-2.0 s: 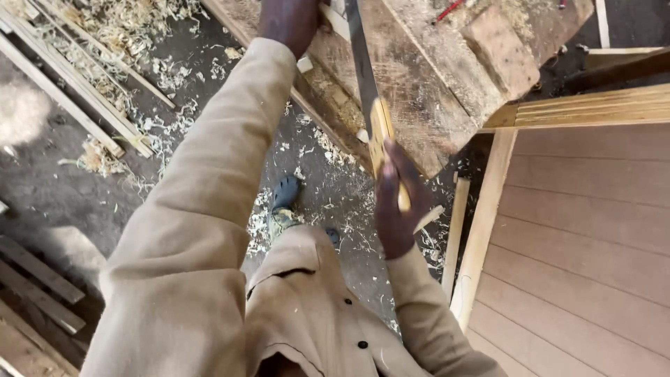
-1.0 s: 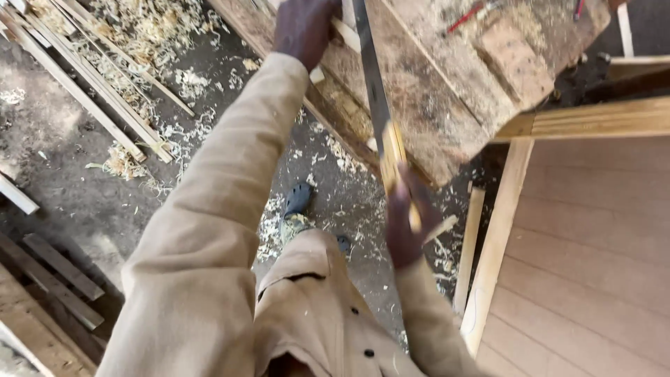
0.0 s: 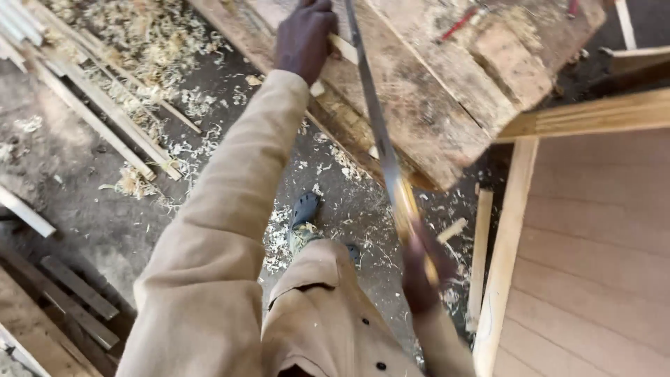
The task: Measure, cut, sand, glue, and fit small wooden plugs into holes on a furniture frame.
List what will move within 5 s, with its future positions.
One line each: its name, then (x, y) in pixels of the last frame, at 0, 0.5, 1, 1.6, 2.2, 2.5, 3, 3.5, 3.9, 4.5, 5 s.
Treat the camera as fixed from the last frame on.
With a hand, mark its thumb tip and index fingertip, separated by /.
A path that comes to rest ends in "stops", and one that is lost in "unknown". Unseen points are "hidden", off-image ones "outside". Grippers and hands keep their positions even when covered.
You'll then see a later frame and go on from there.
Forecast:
hand saw with wooden handle: (381, 136) (384, 148) (386, 183) (374, 139) (374, 137) (398, 83) (390, 23) (391, 29) (385, 31) stops
short pale wood strip: (340, 45) (345, 52) (339, 45) (342, 49) (338, 44) (336, 42) (331, 60) (325, 78) stops
small wooden plug: hidden hidden hidden hidden hidden (361, 47) (372, 37) (386, 23) outside (333, 4) outside
left hand: (334, 26)/(336, 25) (334, 33)/(337, 33) (337, 29)/(338, 25) (323, 41)/(328, 45) (329, 11)/(336, 10) (332, 47)/(335, 30) (367, 57)/(364, 34) (378, 15)/outside outside outside/(334, 2) outside
right hand: (419, 242)/(416, 221) (418, 248)/(414, 227) (420, 293)/(417, 272) (412, 255)/(411, 233) (420, 243)/(416, 222) (437, 190)/(435, 167) (427, 117)/(428, 81) (421, 80)/(428, 59) (350, 87)/(362, 82) outside outside

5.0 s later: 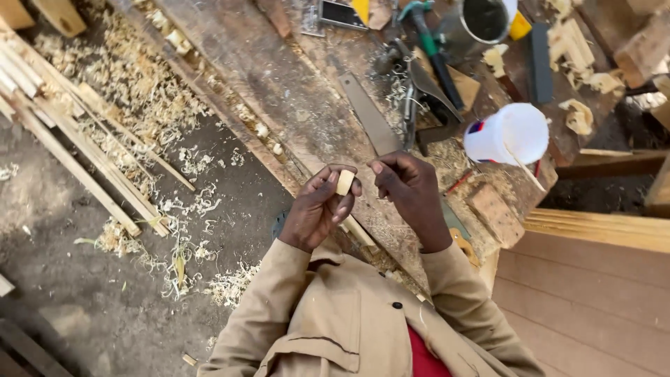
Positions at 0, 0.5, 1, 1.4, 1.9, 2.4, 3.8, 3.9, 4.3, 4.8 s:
small wooden plug: (344, 182) (326, 163) (298, 148) (323, 144) (396, 173) (408, 181) (418, 192) (423, 204) (407, 192) (386, 184)
slotted metal plane blade: (312, 19) (312, 19) (350, 66) (393, 119) (405, 223) (414, 233) (426, 237) (440, 222) (424, 215) (429, 171)
left hand: (332, 175)/(350, 170) (315, 156)/(328, 148) (285, 140)/(297, 130) (306, 142)/(319, 133) (383, 178)/(394, 172) (399, 189)/(410, 184) (411, 198)/(422, 195) (418, 203)/(429, 200) (401, 191)/(411, 191) (383, 184)/(390, 172)
right hand: (377, 166)/(374, 170) (331, 64)/(334, 72) (313, 34)/(320, 35) (400, 109)/(389, 114) (410, 214)/(396, 228) (427, 222)/(407, 234) (438, 223)/(412, 224) (454, 214)/(428, 216) (435, 201)/(417, 214) (484, 151)/(490, 148)

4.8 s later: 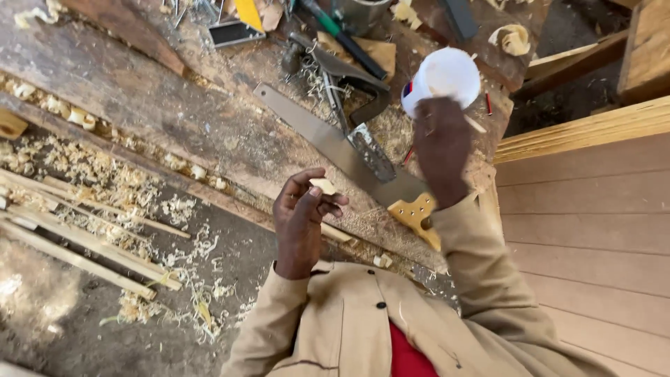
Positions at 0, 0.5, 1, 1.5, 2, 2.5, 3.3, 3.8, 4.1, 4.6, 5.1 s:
small wooden plug: (323, 186) (337, 187) (336, 189) (340, 188) (353, 177) (375, 181) (441, 189) (430, 191) (429, 191) (433, 192) (435, 192)
wooden glue stick: (467, 118) (453, 97) (466, 104) (491, 127) (488, 135) (499, 142) (515, 194) (503, 185) (503, 185) (501, 188) (497, 192)
left hand: (316, 190)/(322, 174) (332, 192)/(332, 180) (328, 192)/(332, 181) (323, 184)/(330, 181) (339, 178)/(347, 155) (364, 182)/(368, 162) (435, 186)/(438, 180) (422, 180)/(430, 174) (423, 186)/(433, 178) (425, 181)/(439, 174) (437, 201)/(435, 177)
right hand: (410, 115)/(415, 110) (475, 107)/(471, 103) (496, 115)/(496, 128) (505, 153)/(497, 161) (492, 162)/(490, 158) (501, 175)/(496, 169) (522, 231)/(519, 224) (511, 222)/(507, 215) (510, 223)/(506, 215) (507, 225)/(503, 216) (518, 226)/(513, 216)

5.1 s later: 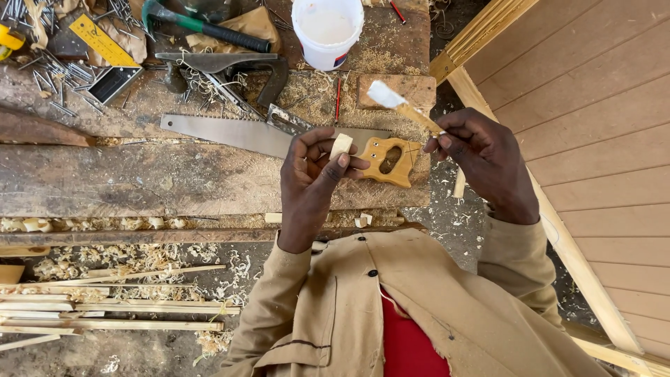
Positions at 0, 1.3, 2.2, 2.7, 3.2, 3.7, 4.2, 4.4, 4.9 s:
small wooden plug: (340, 147) (322, 146) (316, 150) (314, 150) (305, 150) (317, 157) (316, 156) (310, 156) (290, 181)
wooden glue stick: (410, 113) (355, 137) (362, 133) (362, 141) (367, 127) (347, 150) (349, 144) (350, 138) (337, 27)
left hand: (342, 155)/(337, 130) (324, 158)/(320, 137) (319, 160)/(311, 140) (316, 162)/(307, 141) (291, 161)/(299, 155) (303, 166)/(305, 173) (301, 164)/(306, 171) (294, 166)/(299, 172) (279, 193)/(284, 193)
right hand: (443, 139)/(436, 130) (419, 135)/(397, 129) (425, 127)/(401, 121) (426, 132)/(397, 126) (434, 131)/(407, 118) (404, 141)/(387, 132) (409, 138)/(391, 130) (410, 130)/(391, 123) (357, 25)/(347, 16)

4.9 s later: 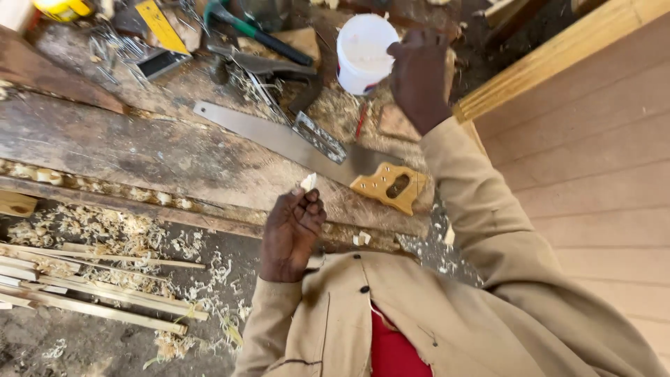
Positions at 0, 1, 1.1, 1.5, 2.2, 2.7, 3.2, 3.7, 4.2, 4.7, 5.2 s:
small wooden plug: (309, 182) (328, 201) (355, 211) outside outside outside outside outside outside outside outside
wooden glue stick: (385, 55) (384, 42) (384, 42) hidden hidden hidden hidden hidden hidden hidden hidden
red pencil: (360, 119) (421, 234) (425, 274) outside outside outside outside outside outside outside outside
left hand: (296, 191)/(300, 193) (315, 201)/(319, 201) (343, 211)/(348, 214) outside outside outside outside outside outside outside outside
right hand: (396, 61)/(389, 51) (409, 224)/(401, 216) (416, 255)/(410, 246) outside outside outside outside outside outside outside outside

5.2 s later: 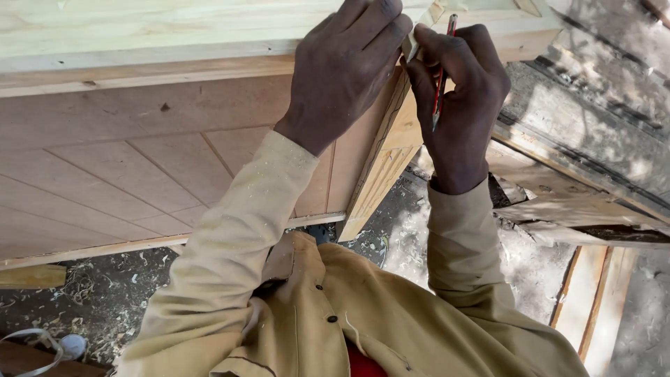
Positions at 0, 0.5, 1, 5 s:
red pencil: (442, 75) (454, 66) (453, 65) (482, 90)
left hand: (396, 42)/(399, 21) (404, 41)/(412, 16) outside (405, 49)/(402, 38)
right hand: (409, 56)/(420, 38) (403, 63)/(428, 36) (410, 61)/(432, 21) (432, 67)/(468, 36)

